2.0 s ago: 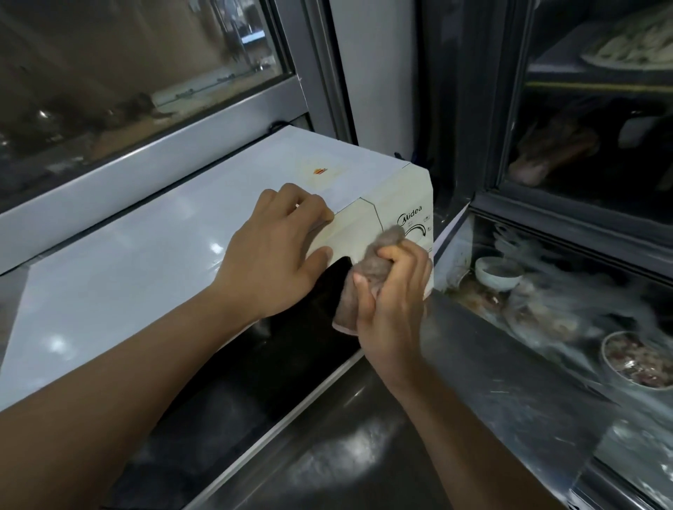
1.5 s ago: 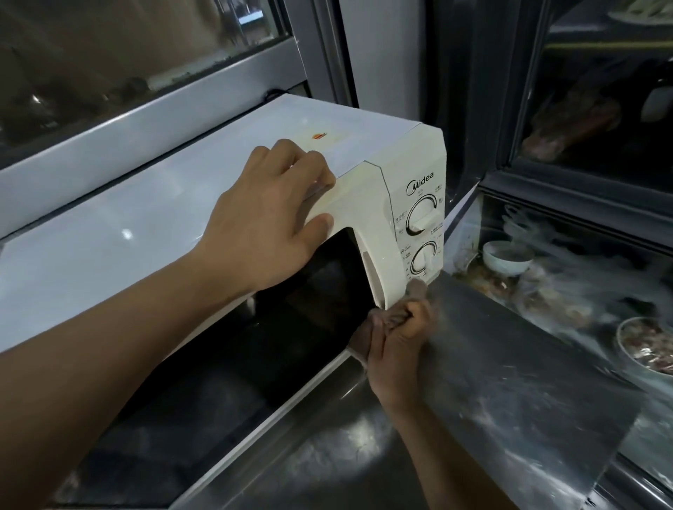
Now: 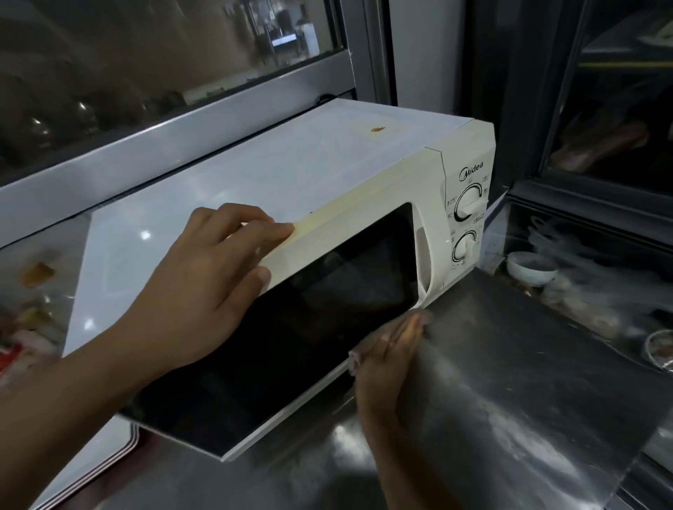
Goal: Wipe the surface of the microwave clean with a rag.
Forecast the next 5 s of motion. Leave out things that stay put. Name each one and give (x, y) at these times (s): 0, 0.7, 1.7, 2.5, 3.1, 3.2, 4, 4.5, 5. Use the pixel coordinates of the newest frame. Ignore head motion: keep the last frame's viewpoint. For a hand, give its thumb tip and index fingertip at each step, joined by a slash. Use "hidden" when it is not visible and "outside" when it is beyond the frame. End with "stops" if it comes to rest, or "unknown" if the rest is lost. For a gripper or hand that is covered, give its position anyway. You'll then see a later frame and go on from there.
grey-brown rag: (384, 336) (371, 252) (367, 329) (263, 330) (232, 347) (243, 343) (173, 390) (122, 429) (208, 454)
left hand: (270, 264)/(288, 225) (262, 267)/(289, 225) (265, 261)/(288, 221) (119, 318)/(161, 291) (119, 317)/(165, 292) (120, 318)/(165, 291) (66, 373)/(101, 324) (66, 366)/(92, 332) (69, 376)/(82, 333)
right hand: (389, 333)/(417, 313) (364, 265)/(390, 214) (353, 331)/(391, 309) (249, 345)/(262, 297) (218, 367)/(228, 320) (232, 358)/(242, 317) (159, 408)/(150, 371) (124, 426)/(136, 394) (211, 460)/(211, 441)

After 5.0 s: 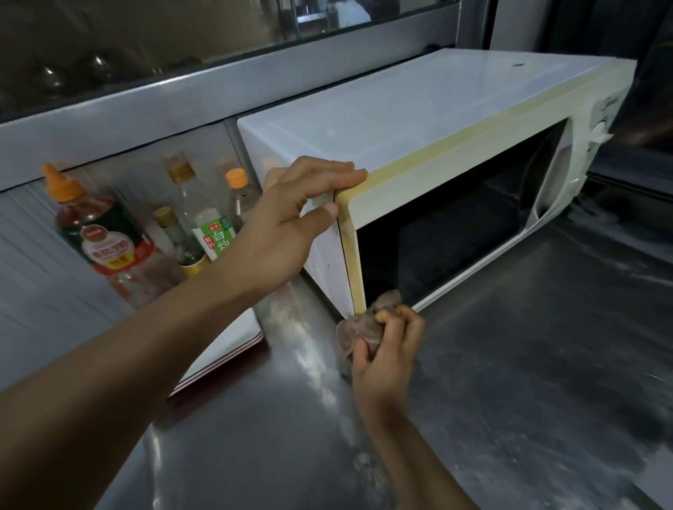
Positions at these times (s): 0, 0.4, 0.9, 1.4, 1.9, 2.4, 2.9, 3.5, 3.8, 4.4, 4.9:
grey-brown rag: (366, 328) (361, 255) (385, 285) (414, 237) (465, 240) (463, 255) (478, 249) (468, 270) (497, 251) (404, 314) (499, 250)
left hand: (331, 208)/(364, 164) (336, 205)/(365, 167) (348, 195)/(372, 172) (357, 189)/(373, 174) (353, 185)/(370, 170) (351, 190)/(369, 177) (388, 156)/(403, 148) (392, 154)/(408, 145) (390, 154)/(408, 145) (367, 178)/(388, 155) (348, 206)/(365, 173)
right hand: (363, 336)/(374, 314) (354, 253)/(372, 236) (392, 294)/(397, 261) (415, 259)/(432, 215) (464, 246)/(495, 209) (461, 266)/(490, 234) (477, 256)/(503, 228) (475, 274)/(497, 249) (506, 249)/(522, 231) (415, 318)/(441, 285) (511, 251)/(509, 235)

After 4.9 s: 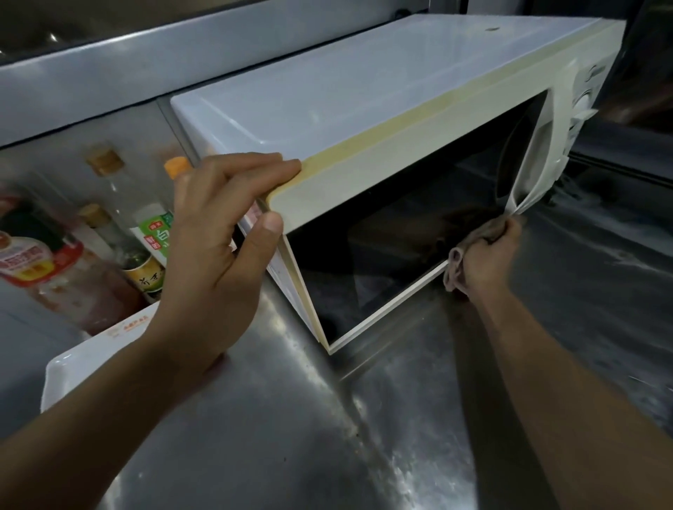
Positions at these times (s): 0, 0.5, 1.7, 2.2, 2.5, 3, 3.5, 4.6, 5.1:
grey-brown rag: (475, 242) (377, 316) (320, 405) (279, 417) outside outside (120, 293) (316, 258) (268, 194)
left hand: (274, 205)/(293, 162) (277, 209)/(297, 163) (253, 210)/(292, 155) (1, 328)/(57, 229) outside outside outside/(34, 215) (204, 176)/(221, 108) (170, 143)/(203, 94)
right hand: (487, 242)/(486, 225) (386, 317)/(413, 283) (342, 374)/(326, 345) (303, 383)/(267, 317) (285, 462)/(227, 377) (71, 409)/(80, 414) (112, 256)/(121, 241) (305, 308)/(288, 263) (269, 243)/(234, 180)

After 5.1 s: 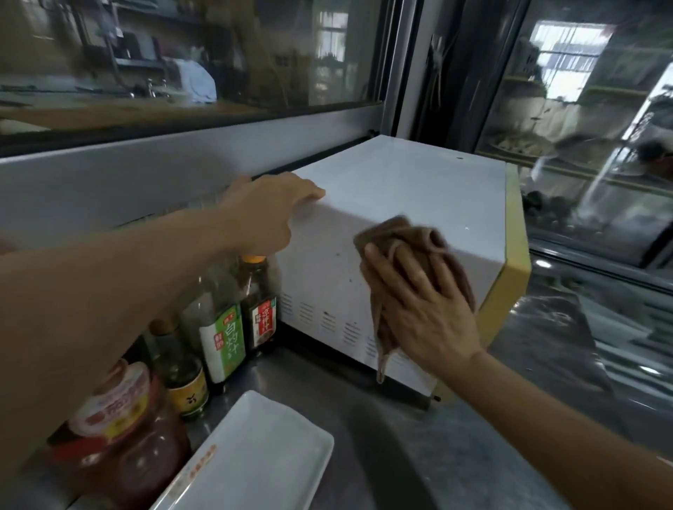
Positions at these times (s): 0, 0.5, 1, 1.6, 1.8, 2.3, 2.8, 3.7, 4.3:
grey-brown rag: (408, 268) (368, 247) (338, 238) (314, 257) (337, 312) (327, 307) (361, 293) (453, 328) (449, 382)
left hand: (278, 226)/(323, 184) (263, 213)/(306, 178) (257, 231)/(304, 175) (258, 253)/(299, 177) (258, 258)/(297, 176) (259, 263)/(297, 175) (289, 274)/(335, 188) (309, 291)/(334, 191) (316, 287)/(332, 191)
right hand: (395, 312)/(371, 259) (358, 286)/(336, 240) (331, 280)/(308, 234) (306, 294)/(278, 254) (331, 348)/(304, 308) (324, 349)/(298, 308) (360, 341)/(335, 295) (460, 359)/(416, 316) (458, 416)/(420, 374)

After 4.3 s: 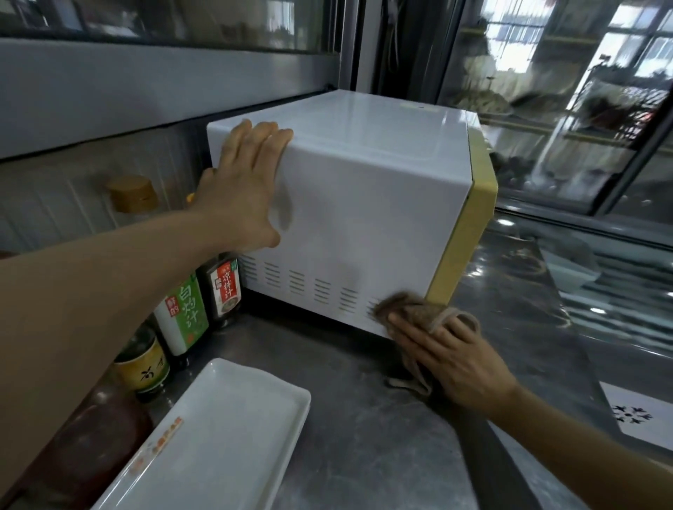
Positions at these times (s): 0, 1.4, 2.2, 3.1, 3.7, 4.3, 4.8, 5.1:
grey-brown rag: (423, 326) (428, 294) (349, 299) (304, 288) (369, 313) (381, 317) (452, 264) (469, 205)
left hand: (278, 240)/(285, 130) (275, 242)/(283, 133) (250, 225)/(287, 130) (242, 208)/(287, 124) (252, 221)/(287, 127) (265, 225)/(288, 131) (339, 232)/(369, 134) (344, 235)/(374, 143)
right hand: (434, 358)/(394, 321) (421, 324)/(397, 284) (364, 334)/(323, 296) (311, 320)/(280, 303) (397, 360)/(351, 330) (393, 359)/(356, 336) (462, 296)/(419, 252) (440, 232)/(461, 165)

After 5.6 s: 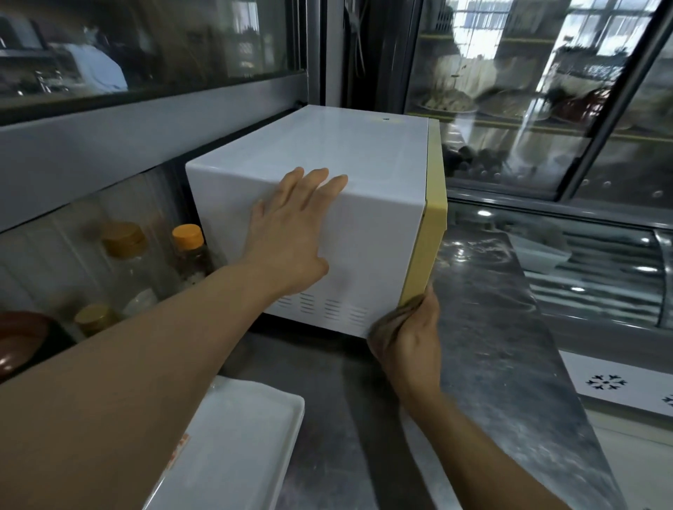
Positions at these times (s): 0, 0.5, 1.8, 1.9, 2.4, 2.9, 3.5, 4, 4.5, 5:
grey-brown rag: (394, 321) (400, 281) (427, 251) (421, 258) (408, 295) (395, 323) (397, 361) (433, 325) (489, 281) outside
left hand: (320, 262)/(337, 174) (325, 267)/(339, 176) (330, 270)/(341, 176) (330, 270)/(340, 175) (329, 268)/(339, 176) (335, 266)/(340, 179) (331, 265)/(338, 177) (325, 271)/(334, 174) (354, 305)/(349, 201) outside/(596, 309)
right hand: (387, 307)/(386, 279) (387, 256)/(431, 210) (425, 237)/(450, 213) (421, 245)/(438, 232) (416, 277)/(428, 275) (399, 310)/(411, 307) (398, 345)/(413, 338) (433, 318)/(433, 300) (498, 280)/(474, 255) outside

